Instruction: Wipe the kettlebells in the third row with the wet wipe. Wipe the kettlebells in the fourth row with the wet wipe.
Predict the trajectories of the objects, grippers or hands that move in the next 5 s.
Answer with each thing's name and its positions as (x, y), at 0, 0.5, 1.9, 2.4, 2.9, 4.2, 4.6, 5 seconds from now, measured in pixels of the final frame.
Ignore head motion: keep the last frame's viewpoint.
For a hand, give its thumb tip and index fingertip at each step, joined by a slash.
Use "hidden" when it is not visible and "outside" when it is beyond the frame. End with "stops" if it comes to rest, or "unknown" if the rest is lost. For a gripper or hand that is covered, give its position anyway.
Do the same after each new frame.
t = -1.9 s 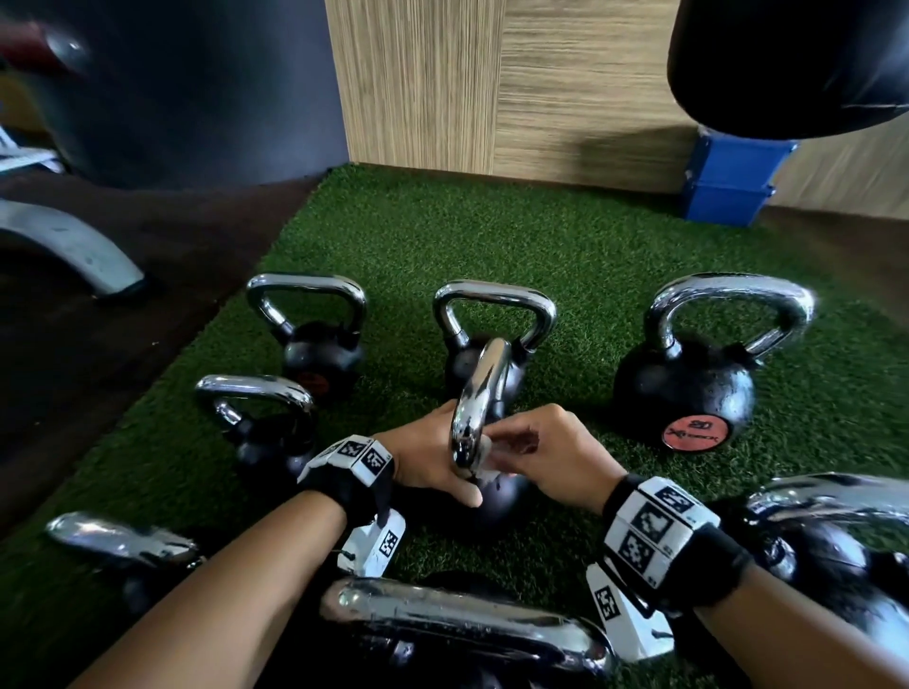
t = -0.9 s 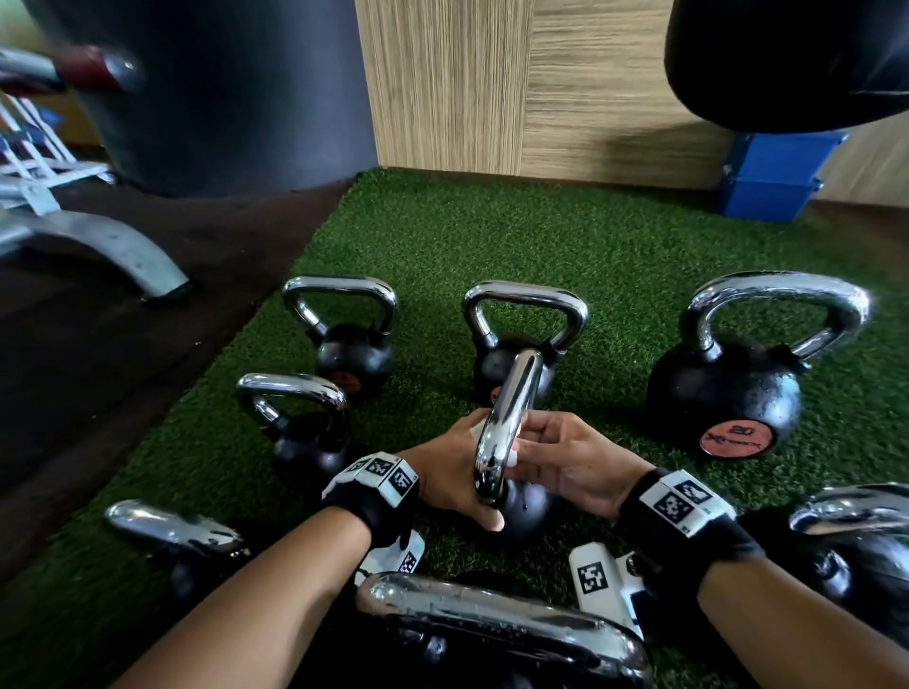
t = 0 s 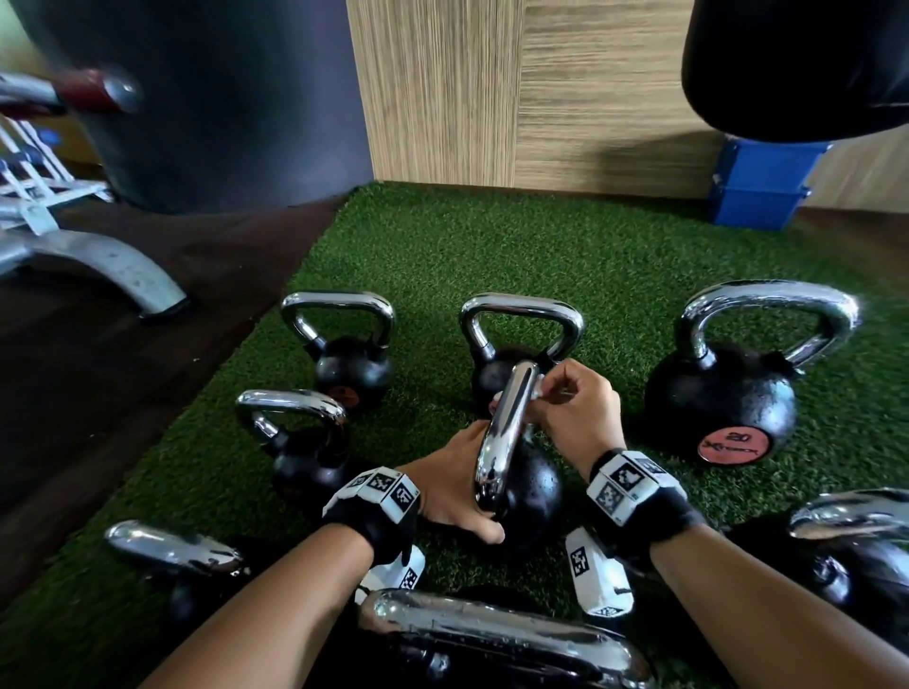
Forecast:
white wet wipe: hidden hidden (580, 437) (585, 509) (532, 651) outside outside outside
black kettlebell with chrome handle: (497, 656) (497, 656) (497, 656) (497, 656) (495, 674) (496, 683) outside (501, 682)
left hand: (505, 533)/(517, 441) (504, 533)/(515, 431) (442, 441)/(477, 390) (364, 448)/(400, 401) outside/(455, 595) outside/(457, 603) outside/(458, 619) outside/(460, 615)
right hand: (519, 409)/(542, 398) (511, 399)/(536, 410) (569, 439)/(594, 444) (568, 527)/(584, 470) (534, 634)/(522, 614) outside/(651, 668) outside outside

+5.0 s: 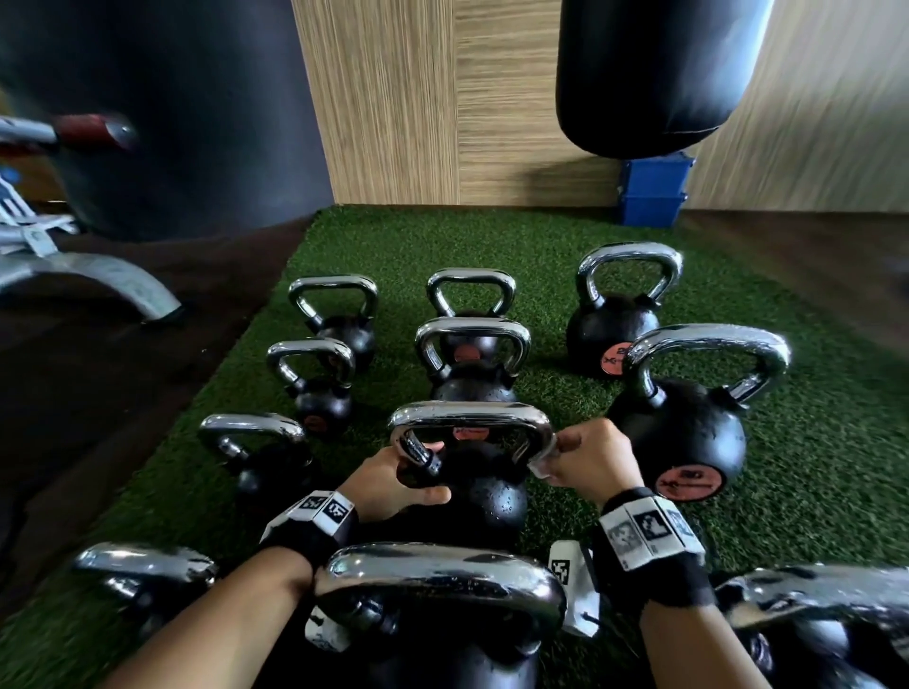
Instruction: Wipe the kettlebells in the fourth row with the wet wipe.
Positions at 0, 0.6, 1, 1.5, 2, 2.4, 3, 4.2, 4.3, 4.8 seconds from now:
white wet wipe: (541, 462) (497, 367) (472, 368) (481, 408) (444, 407) (387, 420) (402, 465) hidden hidden (452, 402)
black kettlebell with chrome handle: (474, 480) (470, 480) (470, 480) (473, 479) (472, 478) (470, 481) (471, 475) (468, 468) stops
left hand: (452, 494)/(446, 447) (437, 328)/(456, 321) (470, 369)/(474, 353) (481, 415)/(490, 393) (437, 413)/(449, 395) (386, 435)/(393, 407) (410, 473)/(414, 464) (455, 402)/(456, 394) (457, 393)/(457, 384) (446, 403)/(456, 395)
right hand: (534, 467)/(545, 466) (492, 384)/(524, 345) (473, 373)/(510, 344) (494, 488)/(504, 440) (496, 477)/(505, 453) (495, 478)/(507, 466) (495, 475)/(508, 460) (468, 480)/(494, 438) stops

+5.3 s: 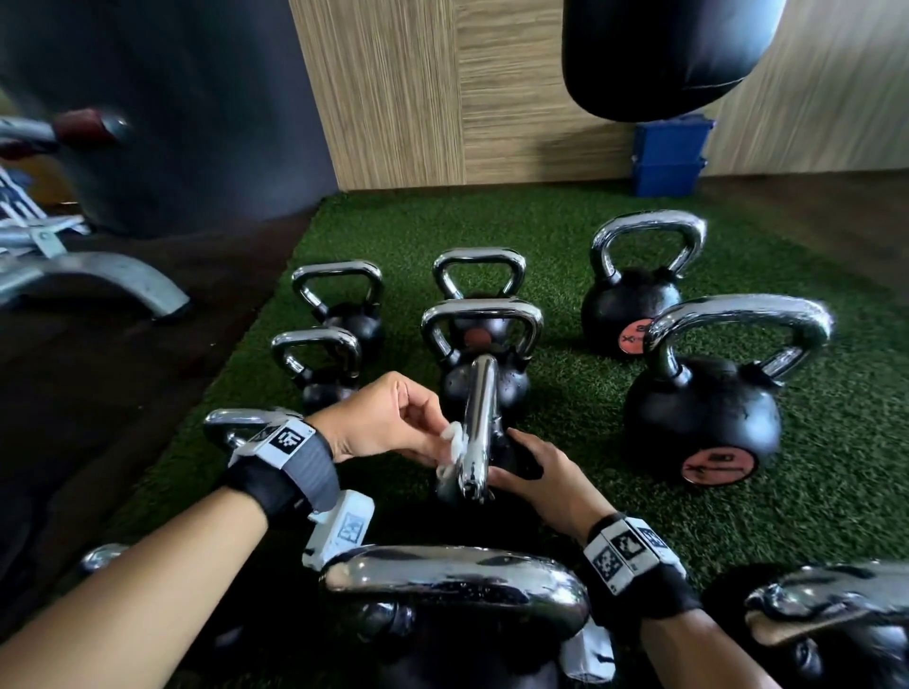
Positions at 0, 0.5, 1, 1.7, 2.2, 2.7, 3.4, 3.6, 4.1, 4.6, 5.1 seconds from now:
white wet wipe: (453, 446) (454, 496) (443, 430) (496, 346) (503, 406) (501, 365) (474, 410) (471, 424) (479, 469) (475, 483) (479, 450)
left hand: (447, 461)/(447, 445) (457, 505)/(454, 486) (436, 445)/(439, 428) (472, 328)/(458, 347) (498, 538)/(511, 457) (493, 531)/(505, 464) (483, 512)/(480, 462) (481, 508)/(478, 466) (477, 523)/(489, 459) (472, 536)/(503, 463) (483, 543)/(519, 461)
right hand: (482, 471)/(507, 425) (483, 472)/(506, 428) (512, 432)/(514, 400) (494, 355)/(501, 346) (493, 414)/(501, 411) (500, 377)/(503, 355) (475, 432)/(477, 412) (474, 449)/(483, 425) (472, 469)/(466, 470) (481, 474)/(451, 479) (471, 470)/(457, 456)

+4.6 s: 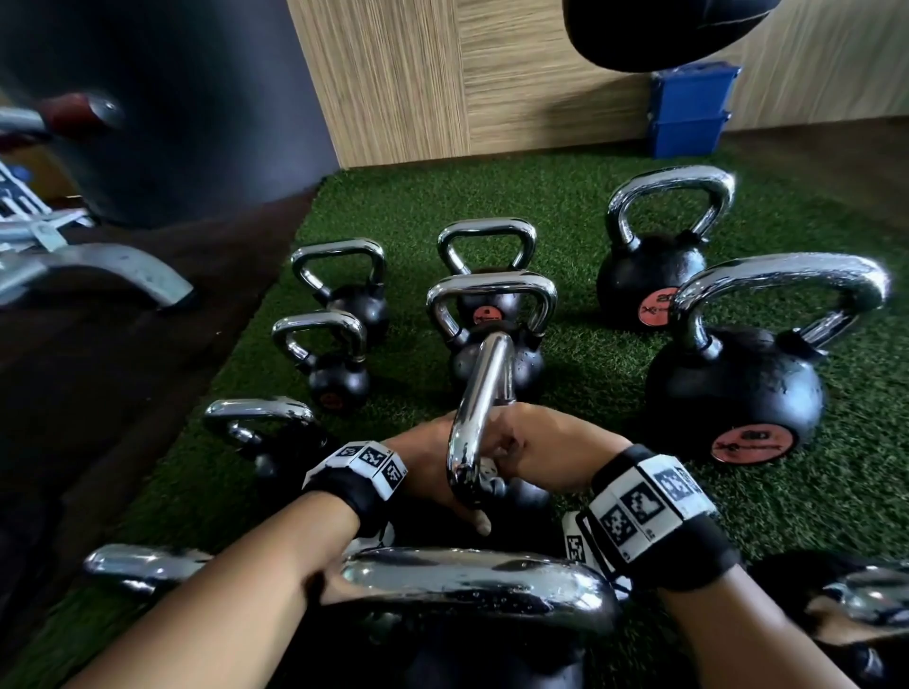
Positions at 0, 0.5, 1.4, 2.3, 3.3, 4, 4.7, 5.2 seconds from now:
white wet wipe: (487, 470) (490, 435) hidden (544, 352) hidden (475, 560) (492, 608) (560, 610)
black kettlebell with chrome handle: (490, 448) (492, 445) (493, 447) (493, 446) (483, 444) (462, 465) stops
black kettlebell with chrome handle: (476, 632) (476, 632) (476, 632) (476, 632) (476, 632) (458, 666) (465, 653) (466, 657)
left hand: (486, 525)/(517, 447) (498, 533)/(534, 445) (491, 528)/(498, 463) (479, 375)/(471, 398) (421, 415)/(478, 375) outside/(425, 601) (444, 628)/(440, 565) (444, 630)/(442, 561)
right hand: (493, 460)/(462, 466) (482, 457)/(467, 443) (498, 385)/(512, 382) (538, 359)/(551, 342) (560, 391)/(563, 392) (523, 572)/(436, 510) (526, 641)/(478, 654) (597, 623)/(546, 613)

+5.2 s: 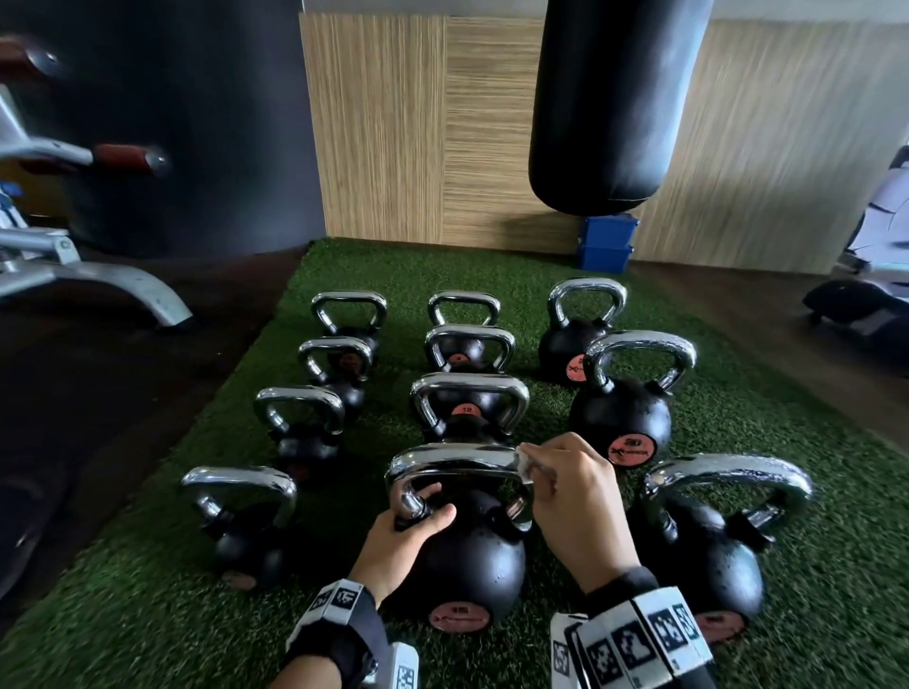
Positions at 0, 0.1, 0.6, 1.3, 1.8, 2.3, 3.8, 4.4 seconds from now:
white wet wipe: (527, 465) (535, 465) (551, 498) (501, 499) (474, 450) (440, 446) hidden hidden
black kettlebell with chrome handle: (460, 540) (461, 539) (464, 538) (465, 547) (465, 547) (463, 539) (479, 535) (470, 533)
left hand: (452, 514)/(443, 492) (453, 513)/(442, 493) (453, 508)/(437, 501) (479, 475)/(495, 488) (465, 447)/(469, 421) (436, 450)/(441, 427) (455, 462)/(447, 476) (457, 446)/(464, 443)
right hand: (544, 469)/(520, 465) (545, 474)/(526, 457) (548, 506)/(544, 483) (502, 524)/(519, 488) (498, 512)/(550, 414) (485, 524)/(500, 508) (532, 582)/(483, 560) (475, 502)/(488, 472)

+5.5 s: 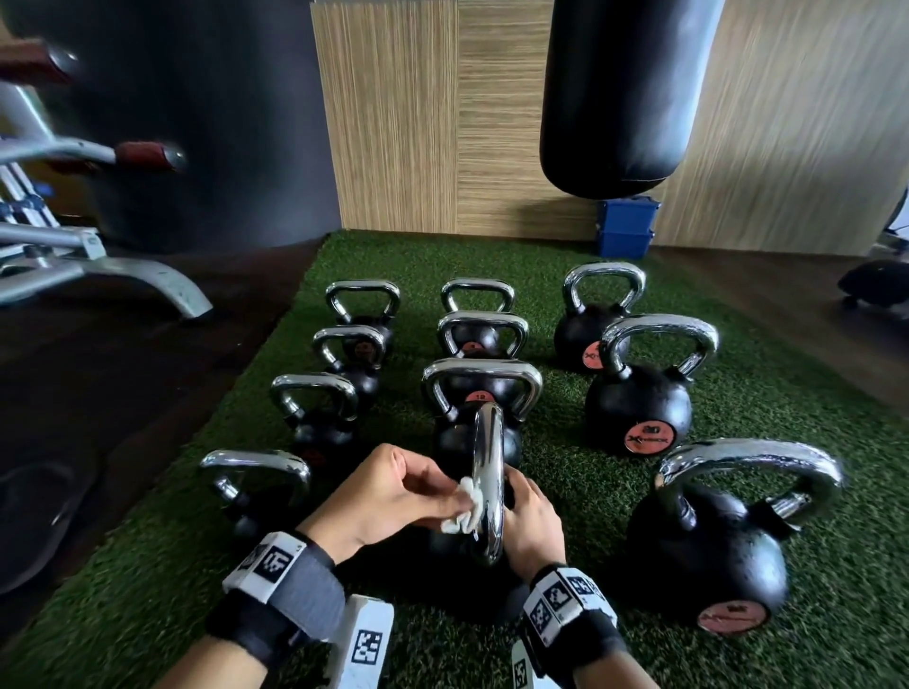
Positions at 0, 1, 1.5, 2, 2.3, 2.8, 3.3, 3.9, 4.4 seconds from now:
white wet wipe: (464, 507) (450, 459) (494, 422) (506, 448) (502, 415) (501, 424) (499, 472) (505, 547) hidden
left hand: (471, 494)/(464, 490) (440, 464)/(446, 451) (464, 433)/(475, 420) (477, 488)/(485, 474) (483, 488)/(493, 471) (482, 490)/(474, 481) (487, 490)/(497, 477) (460, 495)/(469, 493) (466, 506)/(474, 497)
right hand: (485, 483)/(499, 461) (480, 472)/(480, 434) (493, 446)/(497, 419) (498, 457)/(504, 463) (494, 429)/(496, 419) (505, 438)/(504, 422) (500, 487)/(505, 467) (494, 568)/(504, 551) (498, 534)/(488, 528)

